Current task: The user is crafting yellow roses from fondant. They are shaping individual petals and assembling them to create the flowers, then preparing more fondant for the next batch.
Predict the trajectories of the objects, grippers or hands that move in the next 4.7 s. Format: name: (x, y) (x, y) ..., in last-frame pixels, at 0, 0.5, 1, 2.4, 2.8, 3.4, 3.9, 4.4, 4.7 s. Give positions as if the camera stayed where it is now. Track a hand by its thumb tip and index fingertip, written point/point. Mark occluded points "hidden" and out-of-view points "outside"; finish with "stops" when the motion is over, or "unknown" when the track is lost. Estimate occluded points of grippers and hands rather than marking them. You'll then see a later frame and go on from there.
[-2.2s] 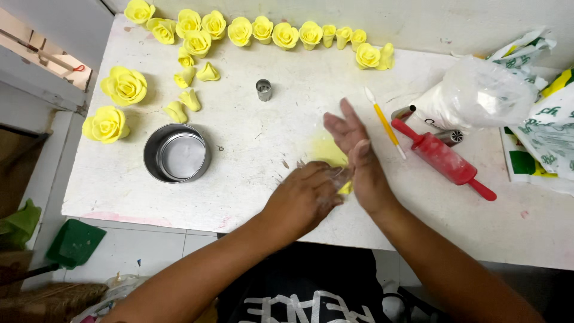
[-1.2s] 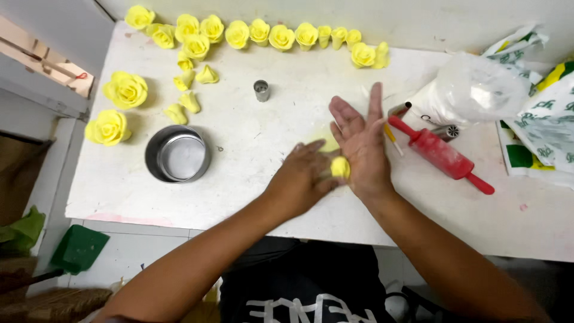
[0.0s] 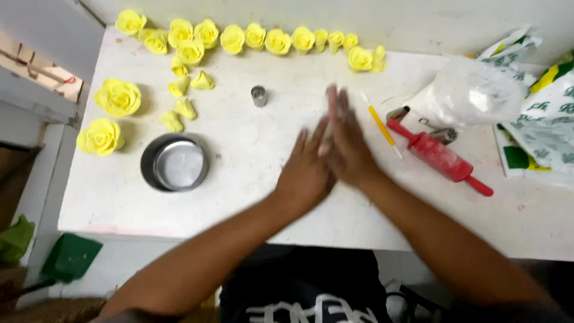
yellow fondant piece: hidden (342, 150) hidden (339, 146) (341, 143) (344, 140) (342, 146) (341, 152) (342, 164)
left hand: (344, 170)/(343, 147) (336, 156)/(334, 123) (344, 161)/(343, 135) (336, 158)/(329, 128) (337, 168)/(338, 146) (343, 156)/(334, 120) (340, 165)/(344, 138) (346, 173)/(337, 136) (346, 167)/(345, 138)
right hand: (319, 150)/(331, 93) (361, 94)/(366, 72) (318, 135)/(328, 87) (372, 99)/(374, 69) (315, 138)/(326, 90) (391, 90)/(384, 67) (318, 135)/(328, 89) (404, 109)/(393, 80) (324, 122)/(338, 73)

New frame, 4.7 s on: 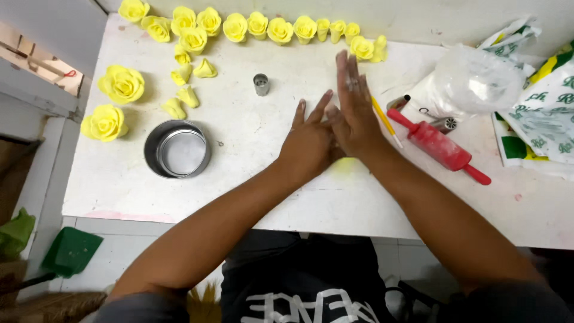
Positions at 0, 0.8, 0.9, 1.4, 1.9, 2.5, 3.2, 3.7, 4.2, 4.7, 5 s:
yellow fondant piece: (340, 154) (343, 182) (340, 175) (325, 139) (331, 140) (337, 141) hidden hidden (322, 146) (322, 152) (323, 157)
left hand: (345, 159)/(344, 130) (346, 189)/(348, 165) (343, 168)/(347, 145) (327, 156)/(330, 127) (341, 166)/(338, 145) (344, 159)/(329, 126) (323, 178)/(329, 157) (342, 181)/(344, 163) (326, 163)/(327, 145) (336, 173)/(338, 151) (314, 197)/(318, 169)
right hand: (324, 113)/(337, 65) (353, 139)/(362, 91) (325, 136)/(341, 85) (344, 103)/(351, 65) (319, 130)/(334, 83) (398, 94)/(392, 71) (328, 138)/(332, 92) (331, 142)/(346, 94) (335, 115)/(350, 73) (321, 130)/(338, 82) (299, 170)/(309, 116)

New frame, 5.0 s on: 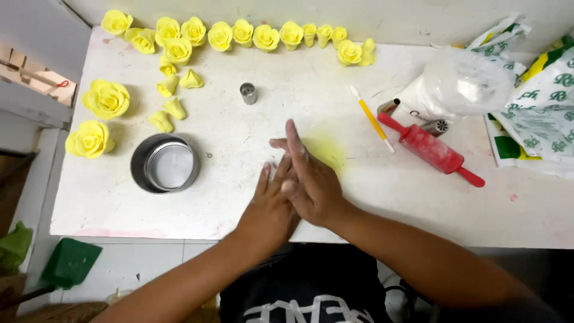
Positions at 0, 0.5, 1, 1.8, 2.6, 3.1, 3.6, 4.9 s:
yellow fondant piece: (315, 160) (315, 167) (328, 172) (312, 155) (322, 171) (328, 182) hidden (335, 158)
left hand: (307, 201)/(310, 172) (329, 181)/(313, 125) (345, 192)/(329, 154) (317, 174)/(322, 155) (305, 191)/(311, 164) (330, 191)/(333, 164) (314, 202)/(319, 180) (339, 173)/(328, 138)
right hand: (289, 176)/(299, 120) (374, 119)/(372, 87) (379, 118)/(374, 77) (315, 130)/(329, 79) (289, 186)/(299, 119) (339, 147)/(342, 96) (302, 207)/(311, 126) (390, 117)/(379, 84)

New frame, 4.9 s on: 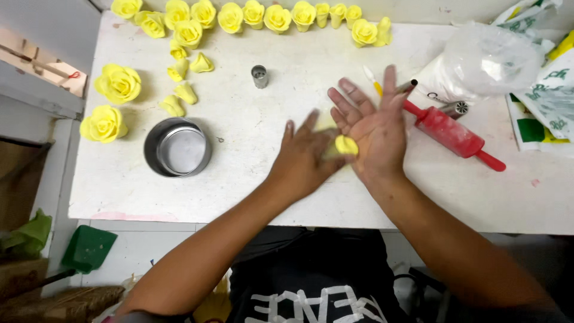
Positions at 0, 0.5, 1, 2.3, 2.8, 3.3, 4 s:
yellow fondant piece: (346, 145) hidden hidden hidden (326, 149) (326, 149) (321, 102)
left hand: (350, 160)/(339, 125) (312, 180)/(304, 132) (267, 185)/(258, 138) (336, 166)/(348, 144) (502, 115)/(484, 80) (455, 98)/(440, 82) (317, 120)/(319, 96)
right hand: (404, 99)/(391, 67) (300, 172)/(296, 123) (278, 111)/(284, 58) (459, 163)/(491, 128) (451, 160)/(469, 132) stops

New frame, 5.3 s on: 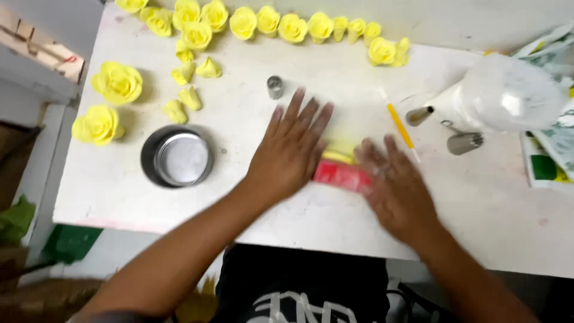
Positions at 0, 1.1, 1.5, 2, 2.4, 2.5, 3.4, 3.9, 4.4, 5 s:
yellow fondant piece: (338, 157) (338, 157) (328, 118) (358, 181) (367, 177) (367, 177) (366, 167) (360, 175) (360, 191) (357, 183)
red rolling pin: (344, 177) (390, 130) (421, 118) (432, 120) outside outside outside (556, 120) (476, 117) (356, 193)
left hand: (326, 140)/(333, 102) (328, 141)/(327, 119) (326, 121)/(328, 99) (352, 222)/(352, 175) (469, 168)/(521, 124) (500, 152)/(544, 118) (357, 201)/(365, 155) (346, 163)/(344, 143) (342, 204)/(359, 162) (346, 163)/(350, 125)
right hand: (365, 182)/(357, 147) (393, 160)/(412, 117) (423, 147)/(452, 109) (433, 149)/(466, 110) outside outside (547, 170)/outside (517, 158)/outside (465, 154)/(505, 112) (375, 197)/(360, 167)

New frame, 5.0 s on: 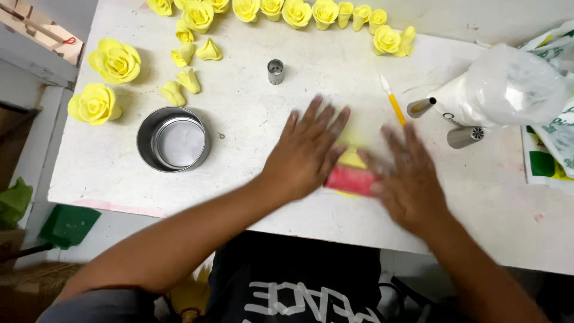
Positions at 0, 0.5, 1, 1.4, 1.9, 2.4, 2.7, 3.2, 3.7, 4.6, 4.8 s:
yellow fondant piece: (352, 161) (352, 161) (352, 161) (352, 161) (356, 183) (340, 131) (341, 162) (322, 151) stops
red rolling pin: (353, 180) (357, 159) (356, 158) (353, 201) (466, 177) (464, 176) (411, 172) (332, 155) (334, 148) (355, 128) (349, 160)
left hand: (344, 149)/(350, 111) (346, 122)/(355, 84) (331, 134)/(348, 96) (325, 172)/(341, 138) (355, 165)/(351, 146) (317, 145)/(322, 99) (338, 206)/(336, 156) (307, 124)/(318, 84) (297, 127)/(315, 82) (321, 96)/(353, 62) (314, 143)/(339, 103)
right hand: (373, 185)/(359, 154) (378, 149)/(367, 116) (375, 157)/(370, 121) (367, 218)/(372, 187) (459, 204)/(473, 171) (453, 202)/(470, 170) (411, 201)/(429, 166) (351, 155)/(332, 133) (348, 137)/(330, 116) (372, 124)/(364, 87) (369, 172)/(368, 131)

